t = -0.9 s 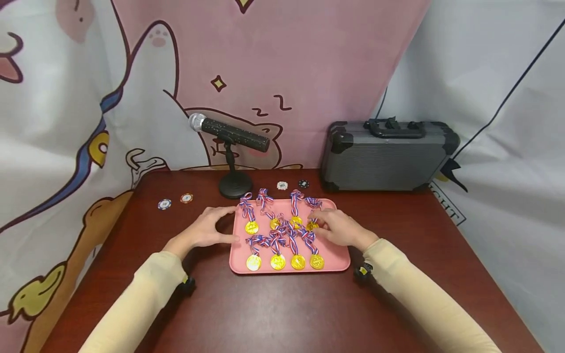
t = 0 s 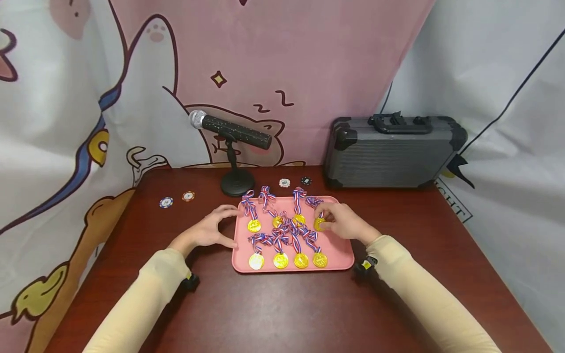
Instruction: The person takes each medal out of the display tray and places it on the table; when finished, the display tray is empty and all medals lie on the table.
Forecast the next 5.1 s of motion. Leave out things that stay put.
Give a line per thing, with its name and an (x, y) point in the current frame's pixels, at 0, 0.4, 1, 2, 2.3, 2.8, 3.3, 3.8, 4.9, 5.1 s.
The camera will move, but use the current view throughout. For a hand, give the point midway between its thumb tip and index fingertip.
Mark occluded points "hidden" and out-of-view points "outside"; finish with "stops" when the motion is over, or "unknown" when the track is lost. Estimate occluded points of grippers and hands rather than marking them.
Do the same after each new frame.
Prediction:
gold medal with striped ribbon: (319, 224) (341, 209) (357, 213) (350, 213) stops
gold medal with striped ribbon: (299, 219) (299, 219) (299, 219) (299, 219) (299, 219) (299, 218) (305, 217) (318, 211) (369, 211) (368, 211)
right hand: (323, 224) (344, 204) (361, 210) (350, 203) (323, 211) (304, 219) (309, 220) (320, 209) (374, 208) (372, 210)

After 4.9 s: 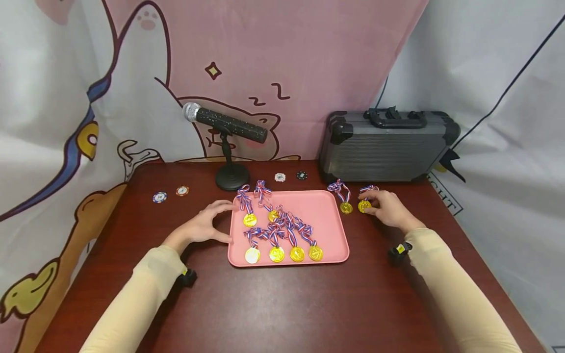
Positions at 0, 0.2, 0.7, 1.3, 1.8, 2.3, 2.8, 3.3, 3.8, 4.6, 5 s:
gold medal with striped ribbon: (274, 216) (274, 216) (274, 216) (274, 216) (274, 216) (273, 215) (273, 213) (275, 208) (280, 194) (380, 185) (398, 197)
right hand: (369, 203) (367, 204) (366, 204) (338, 194) (284, 205) (274, 214) (273, 219) (273, 212) (280, 193) (382, 182) (401, 194)

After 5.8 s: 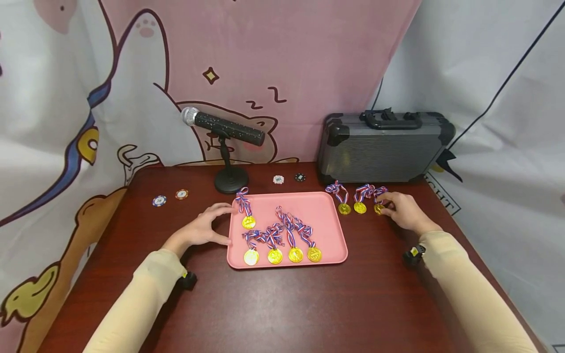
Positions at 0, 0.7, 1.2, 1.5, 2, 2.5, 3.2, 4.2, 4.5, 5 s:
gold medal with striped ribbon: (248, 223) (248, 223) (248, 223) (248, 223) (247, 222) (250, 218) (326, 194) (395, 209) stops
right hand: (386, 205) (380, 194) (303, 198) (268, 205) (247, 218) (251, 219) (325, 191) (400, 206) (399, 203) (380, 196)

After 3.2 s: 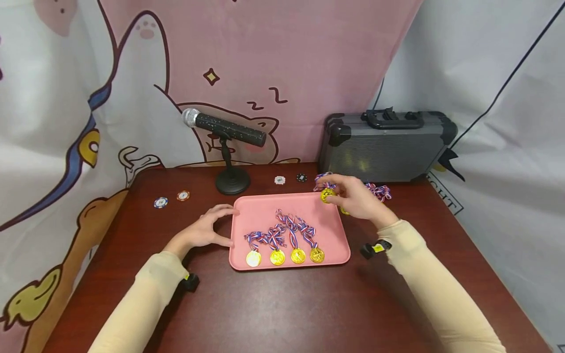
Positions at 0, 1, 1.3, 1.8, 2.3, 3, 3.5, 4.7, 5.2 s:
gold medal with striped ribbon: (328, 195) (398, 209) stops
gold medal with striped ribbon: (317, 255) (317, 255) (317, 255) (317, 255) (317, 255) (315, 255) (321, 254) (356, 249) (356, 247)
right hand: (327, 192) (402, 206) (401, 203) (382, 196) (332, 229) (317, 257) (320, 257) (360, 244) (356, 236)

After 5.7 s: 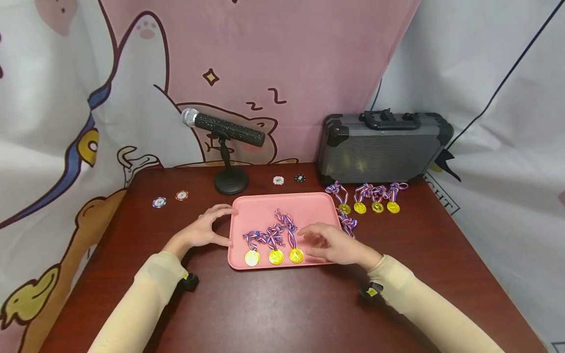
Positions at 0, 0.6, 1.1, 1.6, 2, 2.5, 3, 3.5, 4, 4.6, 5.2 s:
gold medal with striped ribbon: (296, 255) (296, 255) (302, 253) (318, 240) (356, 217) (373, 235) (370, 246) stops
right hand: (309, 244) (293, 256) (299, 256) (315, 243) (356, 214) (377, 232) (375, 238) (359, 223) (302, 241) (274, 256) (278, 260)

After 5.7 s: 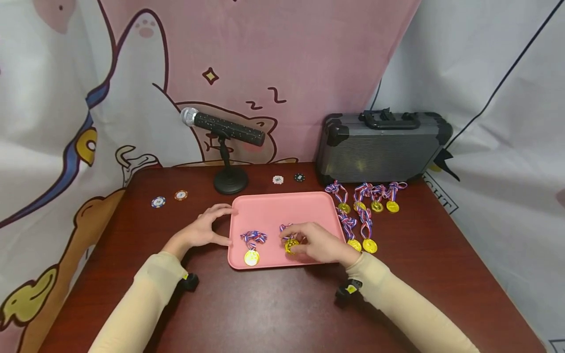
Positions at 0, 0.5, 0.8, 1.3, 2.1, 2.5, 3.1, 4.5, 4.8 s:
gold medal with striped ribbon: (291, 246) (340, 217) (371, 215) (384, 236) (386, 243) stops
gold medal with striped ribbon: (252, 257) (252, 257) (252, 257) (252, 257) (252, 257) (252, 257) (252, 257) (265, 254) (278, 253)
right hand: (290, 246) (342, 216) (372, 213) (388, 234) (389, 239) (371, 222) (301, 235) (268, 261) (279, 253)

